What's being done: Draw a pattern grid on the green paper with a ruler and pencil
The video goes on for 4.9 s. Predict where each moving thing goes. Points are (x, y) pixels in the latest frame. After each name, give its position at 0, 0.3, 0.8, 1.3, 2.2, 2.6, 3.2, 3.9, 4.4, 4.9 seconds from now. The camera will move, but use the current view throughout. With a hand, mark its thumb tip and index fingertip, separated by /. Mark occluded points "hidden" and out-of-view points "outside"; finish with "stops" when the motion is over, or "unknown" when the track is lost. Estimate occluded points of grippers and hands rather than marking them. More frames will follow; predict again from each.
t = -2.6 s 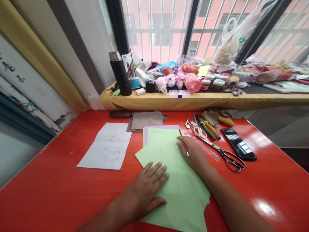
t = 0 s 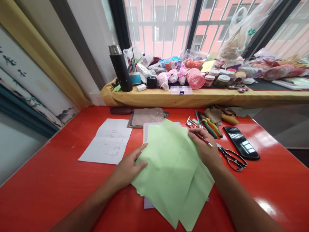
red pencil: (200, 137) (193, 138) (186, 144) (187, 142) (182, 141) (183, 142) (182, 146) stops
green paper sheet with pencil grid: (168, 168) (163, 170) (158, 176) (159, 173) (158, 175) (158, 176) (159, 174) stops
right hand: (189, 132)/(189, 132) (187, 136)/(185, 137) (178, 139)/(176, 140) (180, 136)/(177, 139) (175, 134)/(170, 142) (175, 137)/(172, 148) (172, 142)/(168, 148) stops

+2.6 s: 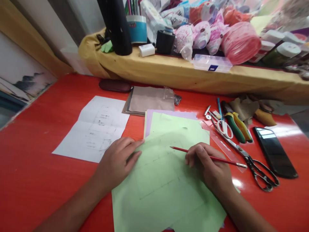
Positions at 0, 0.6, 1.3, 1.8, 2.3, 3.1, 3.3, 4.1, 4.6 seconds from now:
red pencil: (208, 157) (205, 161) (204, 161) (203, 161) (203, 161) (209, 158) (210, 157) (209, 161) (205, 161)
right hand: (195, 145)/(187, 158) (188, 149)/(180, 156) (186, 148)/(179, 156) (185, 148)/(178, 157) (185, 148)/(179, 157) (192, 146)/(184, 152) (194, 144)/(186, 150) (191, 148)/(184, 155) (188, 150)/(181, 156)

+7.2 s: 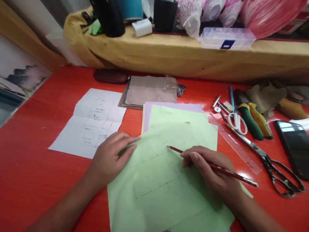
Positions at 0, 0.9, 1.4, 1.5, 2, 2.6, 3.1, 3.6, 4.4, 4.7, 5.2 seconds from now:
red pencil: (211, 166) (210, 165) (210, 165) (211, 165) (210, 164) (211, 164) (210, 164) (212, 164) (214, 163) (216, 162) (239, 162)
green paper sheet with pencil grid: (160, 178) (160, 178) (160, 178) (160, 178) (160, 178) (160, 178) (160, 178) (160, 178) (160, 178) (160, 178) (158, 185)
left hand: (134, 144)/(140, 139) (134, 144)/(140, 138) (134, 144)/(140, 138) (134, 144)/(141, 138) (134, 144)/(140, 138) (134, 145)/(141, 139) (134, 144)/(141, 138) (133, 145)/(140, 139) (134, 144)/(140, 139) (134, 144)/(140, 139) (130, 152)/(138, 140)
right hand: (190, 153)/(182, 160) (188, 152)/(181, 159) (189, 152)/(181, 159) (189, 152)/(181, 159) (189, 152)/(181, 159) (190, 152)/(182, 158) (188, 150)/(181, 157) (190, 150)/(183, 157) (192, 149)/(183, 155) (197, 148)/(187, 154) (225, 143)/(208, 147)

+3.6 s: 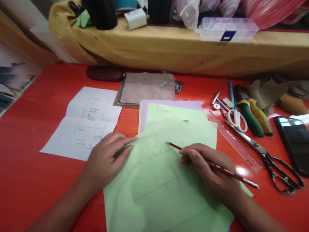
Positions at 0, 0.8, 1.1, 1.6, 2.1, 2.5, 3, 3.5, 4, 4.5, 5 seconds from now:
red pencil: (211, 165) (214, 164) (216, 163) (241, 163) (235, 192) (239, 193) (213, 192) (210, 190) stops
green paper sheet with pencil grid: (158, 179) (158, 179) (158, 179) (156, 188) (179, 200) (190, 204) (184, 200) (181, 193) stops
left hand: (130, 145)/(137, 139) (130, 145)/(137, 139) (130, 145)/(137, 139) (126, 154)/(135, 140) (148, 189)/(155, 160) outside/(172, 204) (152, 195)/(147, 202) (150, 192)/(146, 201) stops
right hand: (189, 150)/(181, 157) (191, 149)/(182, 155) (196, 148)/(186, 155) (226, 143)/(208, 146) (219, 172)/(200, 172) (217, 171)/(199, 174) (189, 172)/(179, 180) (185, 171)/(177, 181) stops

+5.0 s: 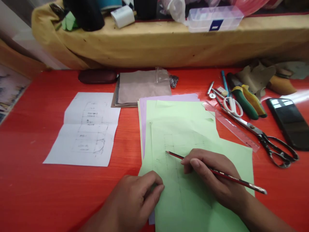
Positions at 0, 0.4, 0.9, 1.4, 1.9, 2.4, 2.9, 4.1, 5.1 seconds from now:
red pencil: (215, 171) (215, 171) (215, 172) (215, 172) (215, 173) (215, 172) (216, 172) (216, 172) (221, 166)
right hand: (190, 159)/(185, 170) (190, 159)/(184, 169) (191, 161)/(184, 169) (190, 159)/(184, 169) (190, 161)/(183, 169) (190, 159)/(184, 169) (191, 159)/(185, 168) (190, 158)/(184, 168) (200, 151)/(189, 161)

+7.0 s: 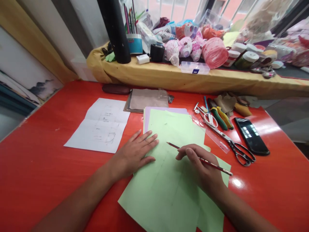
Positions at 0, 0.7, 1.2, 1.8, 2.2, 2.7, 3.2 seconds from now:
red pencil: (199, 159) (203, 153) (209, 155) (203, 149) (217, 148) (211, 156) (207, 155)
green paper sheet with pencil grid: (167, 179) (170, 187) (174, 186) (169, 181) (164, 174) (162, 171) (160, 169)
left hand: (155, 157)/(159, 140) (164, 213)/(162, 209) (148, 182)/(151, 188) (171, 221)/(187, 204) (169, 219)/(183, 194) (170, 205)/(177, 185) (170, 198)/(177, 183)
right hand: (186, 148)/(179, 155) (192, 142)/(184, 148) (198, 143)/(188, 149) (195, 138)/(186, 145) (207, 136)/(196, 142) (198, 143)/(190, 150) (193, 143)/(186, 149)

